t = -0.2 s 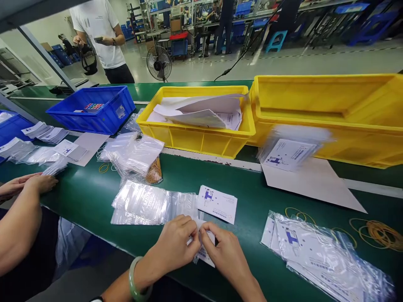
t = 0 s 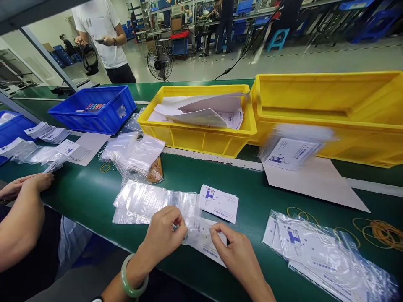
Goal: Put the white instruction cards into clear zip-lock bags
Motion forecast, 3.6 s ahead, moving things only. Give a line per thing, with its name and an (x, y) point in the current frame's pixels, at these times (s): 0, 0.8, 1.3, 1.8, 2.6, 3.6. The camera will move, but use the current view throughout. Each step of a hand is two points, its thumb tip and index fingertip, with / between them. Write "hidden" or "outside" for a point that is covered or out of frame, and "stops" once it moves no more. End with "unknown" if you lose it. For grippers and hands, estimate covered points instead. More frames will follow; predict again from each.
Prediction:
white instruction card: (207, 239) (230, 248) (208, 244) (211, 245) (218, 257) (325, 250)
clear zip-lock bag: (194, 226) (195, 226) (206, 241) (209, 242) (219, 255) (332, 249)
left hand: (179, 221)/(179, 229) (189, 223)/(191, 234) (194, 231)/(192, 242) (199, 228)/(197, 233) (210, 249)/(207, 260) (224, 225)/(233, 191)
right hand: (211, 228)/(211, 240) (243, 268)/(234, 248) (226, 255)/(223, 226) (211, 248)/(205, 239) (225, 252)/(214, 255) (359, 278)/(372, 271)

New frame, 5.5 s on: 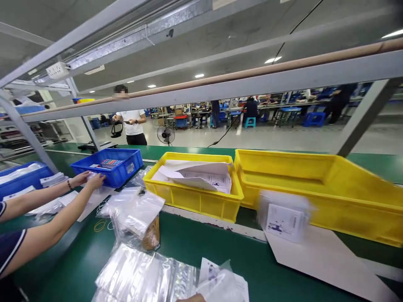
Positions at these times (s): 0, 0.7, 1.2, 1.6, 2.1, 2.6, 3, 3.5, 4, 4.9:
clear zip-lock bag: hidden hidden outside (200, 300) (208, 289) (205, 293) (208, 299) outside outside outside

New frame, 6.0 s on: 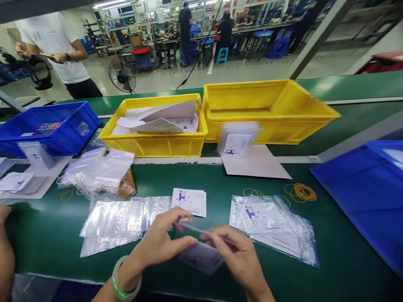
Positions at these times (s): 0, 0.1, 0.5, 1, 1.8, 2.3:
white instruction card: (201, 253) (225, 238) (255, 216) stops
clear zip-lock bag: (201, 247) (225, 232) (258, 213) stops
white instruction card: (190, 202) (190, 202) (196, 204) (213, 223) (180, 240) (188, 252)
clear zip-lock bag: hidden hidden hidden (160, 213) (148, 208) (179, 230)
left hand: (194, 237)/(191, 220) (198, 231)/(191, 198) (203, 226)/(206, 191) (173, 224)/(170, 218) (152, 217)/(156, 219) (182, 243)/(174, 251)
right hand: (214, 233)/(209, 241) (249, 224)/(243, 229) (262, 226)/(261, 219) (219, 216)/(218, 212) (188, 233)/(183, 229) (183, 237)/(183, 245)

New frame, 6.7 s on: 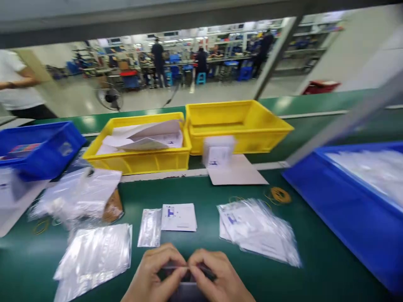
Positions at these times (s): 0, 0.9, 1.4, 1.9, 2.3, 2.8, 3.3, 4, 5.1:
white instruction card: (183, 284) (245, 223) stops
clear zip-lock bag: (183, 280) (247, 220) stops
white instruction card: (179, 217) (195, 221) (204, 211) (199, 234) (203, 245) (192, 252) (171, 265) (173, 287) hidden
clear zip-lock bag: hidden hidden hidden hidden (109, 222) (123, 221) (161, 236) (170, 251) (158, 249)
left hand: (182, 267)/(184, 268) (190, 227)/(194, 206) unknown
right hand: (192, 268)/(192, 280) (205, 223)/(204, 218) (203, 219)/(201, 208) (207, 224)/(199, 225) (207, 226)/(209, 220) (197, 237)/(202, 223) (170, 260)/(167, 255) (172, 265)/(174, 282) unknown

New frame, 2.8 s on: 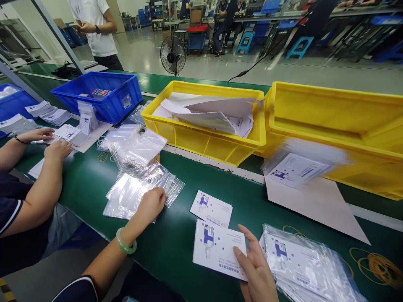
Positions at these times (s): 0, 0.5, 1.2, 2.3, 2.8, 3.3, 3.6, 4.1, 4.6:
white instruction card: (220, 249) (196, 248) (195, 269) hidden (189, 249) (207, 276) (204, 285) (200, 283) (297, 287)
clear zip-lock bag: (157, 183) (193, 218) (200, 237) (191, 230) (190, 246) (204, 266) (204, 281) (201, 280) (314, 285)
left hand: (162, 195)/(163, 200) (194, 245)/(191, 252) (186, 235)/(187, 246) (186, 240)/(184, 252) (189, 246)/(182, 260) (191, 252)/(195, 224) (201, 275)/(198, 278) (204, 275)/(203, 284) (223, 249)/(227, 206)
right hand: (234, 241)/(238, 228) (198, 244)/(193, 236) (199, 250)/(196, 263) unknown

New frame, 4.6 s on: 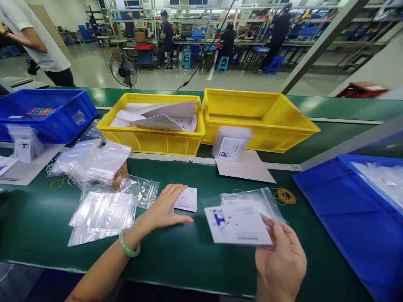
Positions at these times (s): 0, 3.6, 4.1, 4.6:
white instruction card: (237, 226) (233, 197) stops
clear zip-lock bag: (244, 219) (235, 195) stops
white instruction card: (184, 199) (172, 239) (189, 221) hidden
clear zip-lock bag: hidden (167, 225) (153, 216) (156, 220)
left hand: (192, 224)/(189, 189) (155, 224)/(154, 231) (153, 218)/(155, 228) (156, 218)/(156, 228)
right hand: (269, 222)/(267, 223) (178, 224)/(179, 233) (200, 233)/(199, 222) unknown

